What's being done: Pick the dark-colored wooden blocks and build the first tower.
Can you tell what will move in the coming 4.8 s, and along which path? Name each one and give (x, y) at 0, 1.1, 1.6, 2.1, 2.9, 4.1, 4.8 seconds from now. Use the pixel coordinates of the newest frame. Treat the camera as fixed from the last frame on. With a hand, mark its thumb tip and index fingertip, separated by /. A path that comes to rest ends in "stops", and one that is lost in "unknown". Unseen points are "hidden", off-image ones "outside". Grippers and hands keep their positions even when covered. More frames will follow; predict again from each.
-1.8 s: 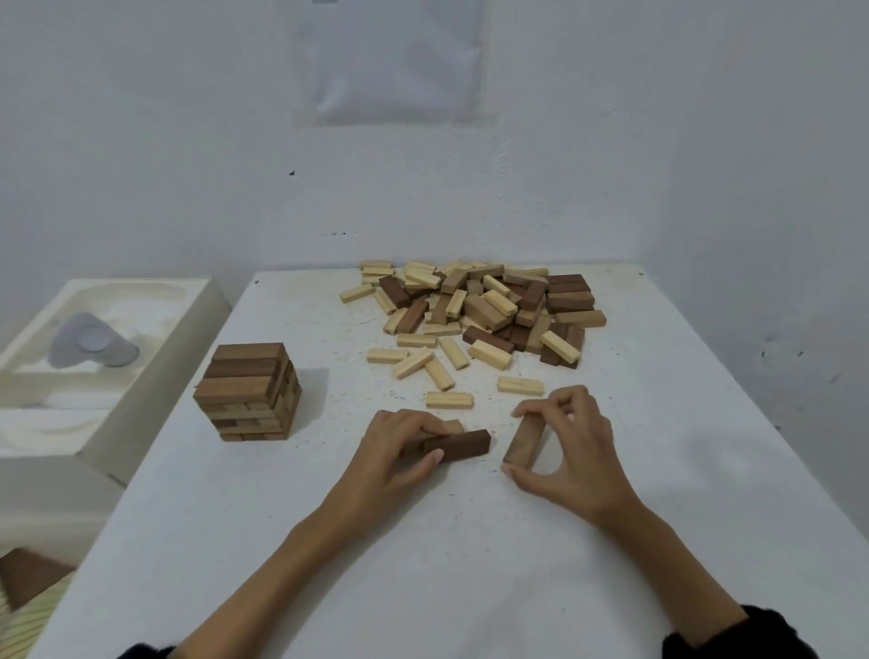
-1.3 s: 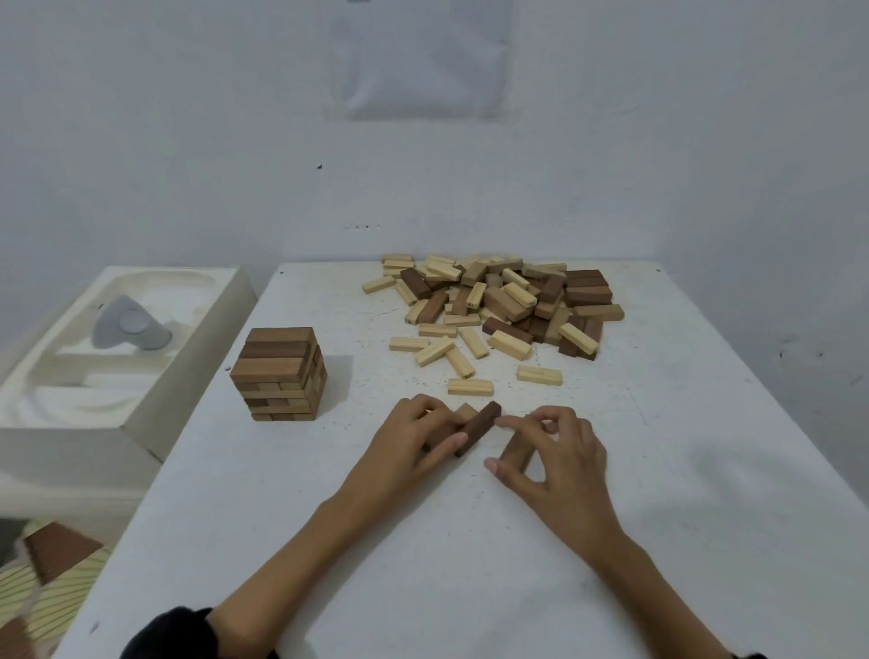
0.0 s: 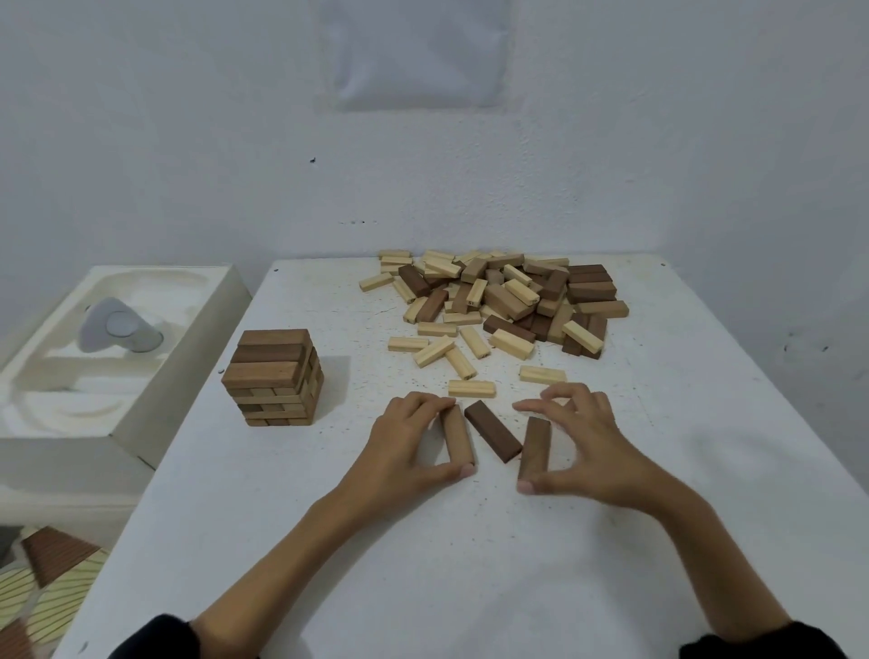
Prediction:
medium brown wooden block: (456, 435) (471, 434) (467, 435) (392, 380) (239, 344) stops
dark brown wooden block: (493, 431) (492, 434) (489, 436) (418, 379) (265, 340) stops
medium brown wooden block: (535, 451) (515, 433) (514, 436) (444, 378) (290, 337) (289, 346) (289, 347)
left hand: (480, 466)/(462, 394) (491, 470)/(487, 400) (490, 474)/(486, 403) (412, 419)/(419, 344) (251, 368)/(273, 315) (248, 378)/(267, 304) (249, 379)/(270, 317)
right hand: (509, 476)/(506, 396) (509, 468)/(496, 394) (495, 474)/(486, 403) (424, 417)/(421, 343) (261, 370)/(274, 311) (280, 376)/(294, 313) (279, 379)/(293, 313)

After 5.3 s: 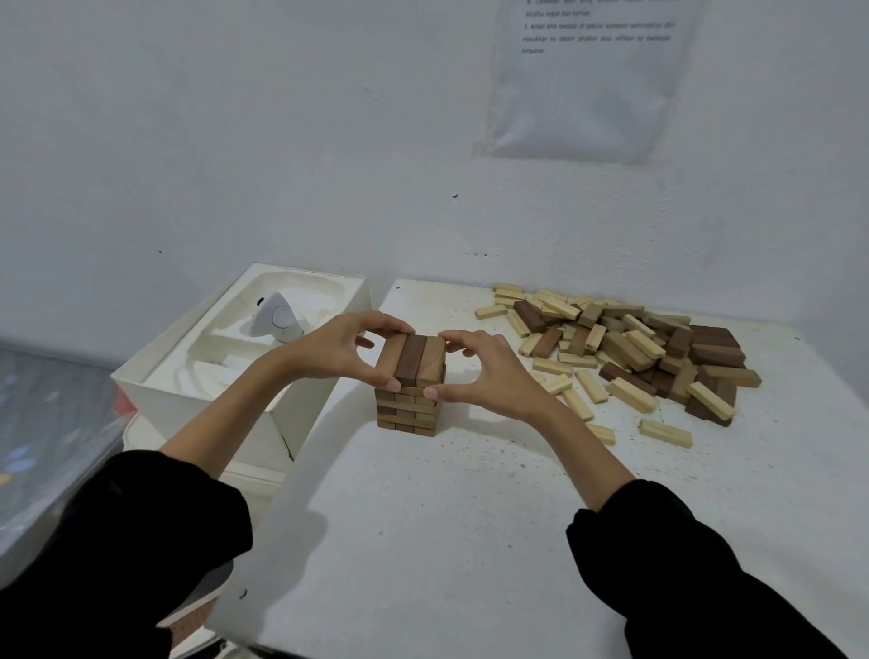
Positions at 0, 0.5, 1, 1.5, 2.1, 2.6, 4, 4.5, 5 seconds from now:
dark brown wooden block: (679, 342) (679, 342) (679, 342) (679, 342) (675, 335) (668, 325) (588, 404) (589, 462) (626, 474)
medium brown wooden block: (717, 349) (717, 349) (717, 349) (717, 349) (721, 347) (716, 349) (659, 430) (653, 496) (653, 496)
dark brown wooden block: (717, 359) (717, 359) (717, 359) (717, 359) (732, 358) (728, 359) (686, 446) (675, 525) (675, 525)
left hand: (402, 387)/(418, 334) (481, 322)/(484, 296) (611, 384)/(613, 367) (693, 349)/(689, 331) (678, 339)/(672, 329) (671, 329)/(668, 316) (587, 411)/(589, 394) (613, 495)/(596, 447) (646, 534)/(637, 437)
right hand: (422, 387)/(437, 328) (506, 382)/(516, 317) (672, 411)/(677, 380) (750, 377)/(757, 363) (706, 352)/(763, 323) (694, 348)/(740, 343) (649, 456)/(668, 404) (653, 555)/(670, 461) (714, 531)/(699, 460)

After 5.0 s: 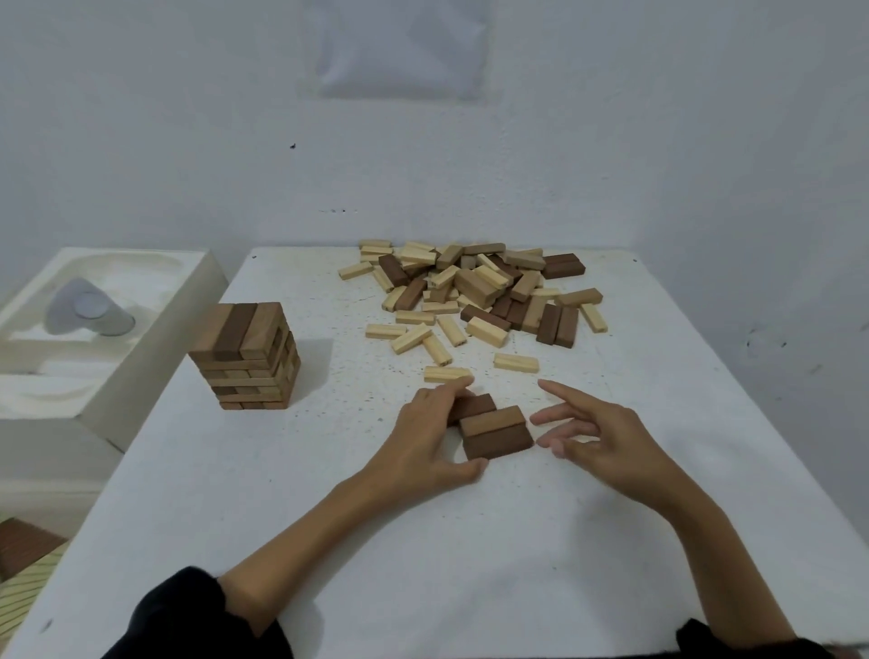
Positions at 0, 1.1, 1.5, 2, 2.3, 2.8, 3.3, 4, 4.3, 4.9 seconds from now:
dark brown wooden block: (471, 408) (469, 402) (470, 403) (470, 404) (444, 372) (273, 278) (238, 300) stops
medium brown wooden block: (492, 421) (471, 421) (472, 421) (471, 423) (444, 391) (270, 296) (234, 316) stops
dark brown wooden block: (498, 442) (473, 443) (472, 444) (472, 445) (444, 413) (266, 318) (230, 334) stops
left hand: (489, 459)/(479, 371) (463, 453)/(436, 380) (468, 462)/(447, 367) (467, 461)/(462, 392) (433, 430)/(432, 360) (248, 330)/(267, 271) (207, 345)/(229, 292) (204, 346)/(231, 297) (208, 344)/(235, 295) (207, 339)/(238, 272)
right hand: (549, 443)/(534, 382) (490, 477)/(499, 392) (491, 468)/(490, 369) (485, 456)/(474, 391) (459, 428)/(451, 357) (279, 334)/(289, 267) (243, 346)/(253, 289) (239, 345)/(249, 287) (243, 345)/(254, 286) (274, 339)/(284, 265)

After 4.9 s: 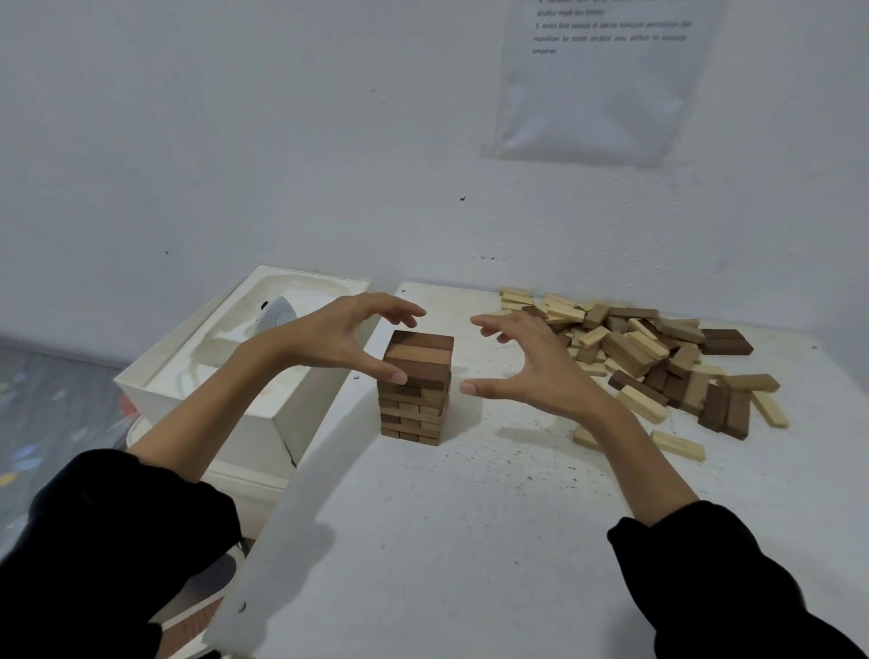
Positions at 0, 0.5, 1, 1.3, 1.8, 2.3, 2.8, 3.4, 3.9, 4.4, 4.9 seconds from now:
medium brown wooden block: (556, 349) (556, 349) (556, 349) (559, 347) (560, 347) (559, 347) (551, 345) (554, 347) (568, 440) (576, 506) (583, 509)
dark brown wooden block: (714, 406) (714, 406) (714, 406) (714, 406) (714, 406) (714, 402) (715, 404) (701, 406) (633, 496) (615, 525) (615, 525)
reddish brown wooden block: (737, 413) (737, 413) (737, 413) (734, 417) (735, 431) (721, 429) (726, 426) (725, 437) (675, 526) (664, 551) (641, 530)
left hand: (410, 377)/(429, 315) (551, 372)/(556, 339) (609, 403)/(601, 393) (578, 364)/(575, 342) (585, 367)/(575, 340) (579, 364)/(559, 346) (564, 345)/(538, 334) (559, 360)/(545, 361) (572, 460)/(559, 444) (583, 554)/(575, 481) (595, 559)/(596, 454)
right hand: (458, 383)/(467, 314) (601, 391)/(593, 354) (672, 431)/(668, 406) (706, 415)/(730, 380) (706, 435)/(718, 384) (693, 420)/(732, 370) (694, 416)/(743, 397) (679, 433)/(724, 390) (631, 538)/(643, 465) (648, 590)/(655, 482) (634, 566)/(645, 467)

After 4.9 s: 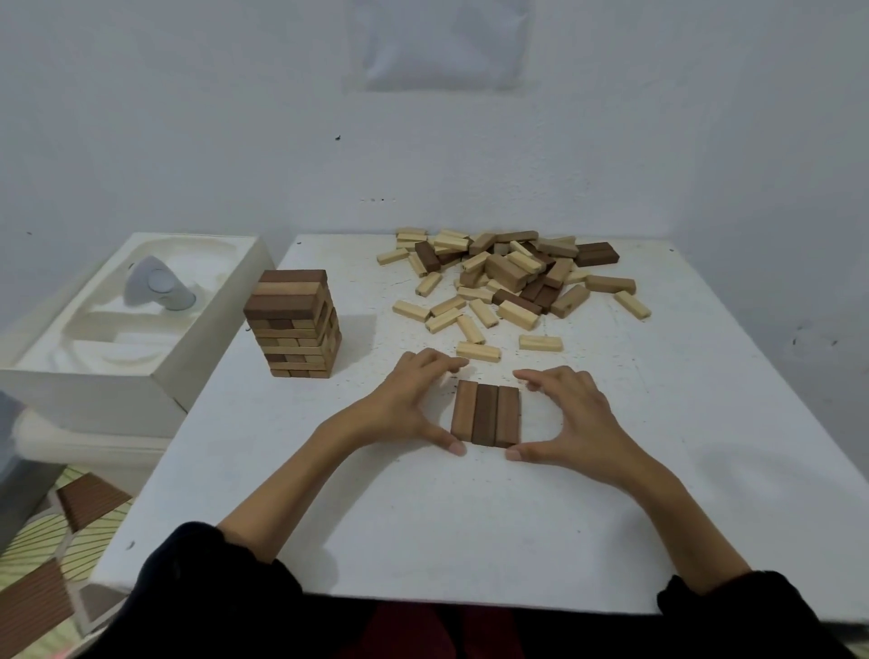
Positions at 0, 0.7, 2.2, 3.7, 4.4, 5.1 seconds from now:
medium brown wooden block: (464, 410) (465, 413) (265, 270) (262, 284) stops
dark brown wooden block: (485, 414) (487, 414) (289, 268) (284, 283) stops
reddish brown wooden block: (508, 416) (510, 414) (309, 266) (305, 283) stops
left hand: (468, 446)/(471, 360) (479, 444)/(483, 380) (273, 293)/(297, 248) (270, 307)/(295, 259) (323, 245)/(346, 223) (470, 324)/(475, 311)
right hand: (500, 445)/(511, 363) (490, 448)/(495, 379) (288, 293)/(294, 239) (300, 296)/(306, 249) (378, 266)/(378, 234) (511, 336)/(501, 317)

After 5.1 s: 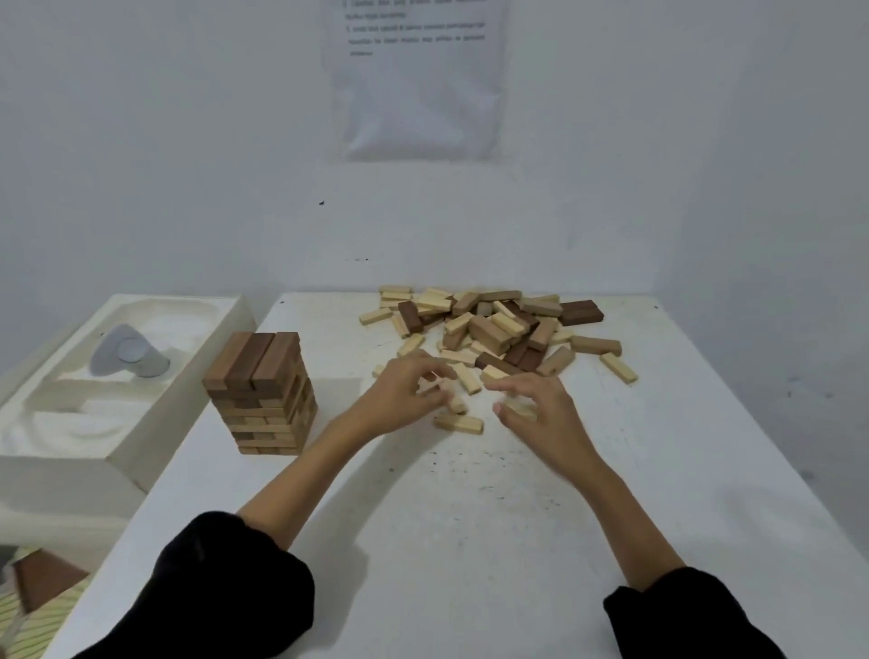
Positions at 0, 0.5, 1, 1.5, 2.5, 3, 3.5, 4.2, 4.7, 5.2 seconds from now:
dark brown wooden block: (410, 317) (412, 315) (398, 302) (433, 303) (425, 316) (432, 330) (421, 452) (424, 461) (433, 482) (428, 489)
dark brown wooden block: (432, 319) (432, 319) (432, 319) (444, 314) (435, 324) (449, 335) (440, 461) (440, 492) (455, 498) (456, 497)
tan wooden block: (540, 307) (540, 307) (540, 307) (540, 307) (521, 301) (516, 319) (520, 469) (492, 500) (481, 486) (483, 489)
left hand: (451, 393)/(456, 379) (435, 324)/(414, 307) (402, 306)/(397, 299) (443, 322)/(427, 313) (427, 338)/(409, 331) (438, 352)/(417, 342) (418, 480)/(393, 472) (426, 463)/(411, 463) (426, 520)/(425, 467) (453, 535)/(455, 443)
right hand: (492, 407)/(482, 387) (513, 351)/(505, 338) (512, 361)/(505, 348) (512, 357)/(503, 350) (499, 296)/(502, 286) (512, 334)/(521, 318) (531, 490)/(538, 474) (500, 513)/(490, 486) (465, 515)/(466, 457) (460, 531)/(463, 446)

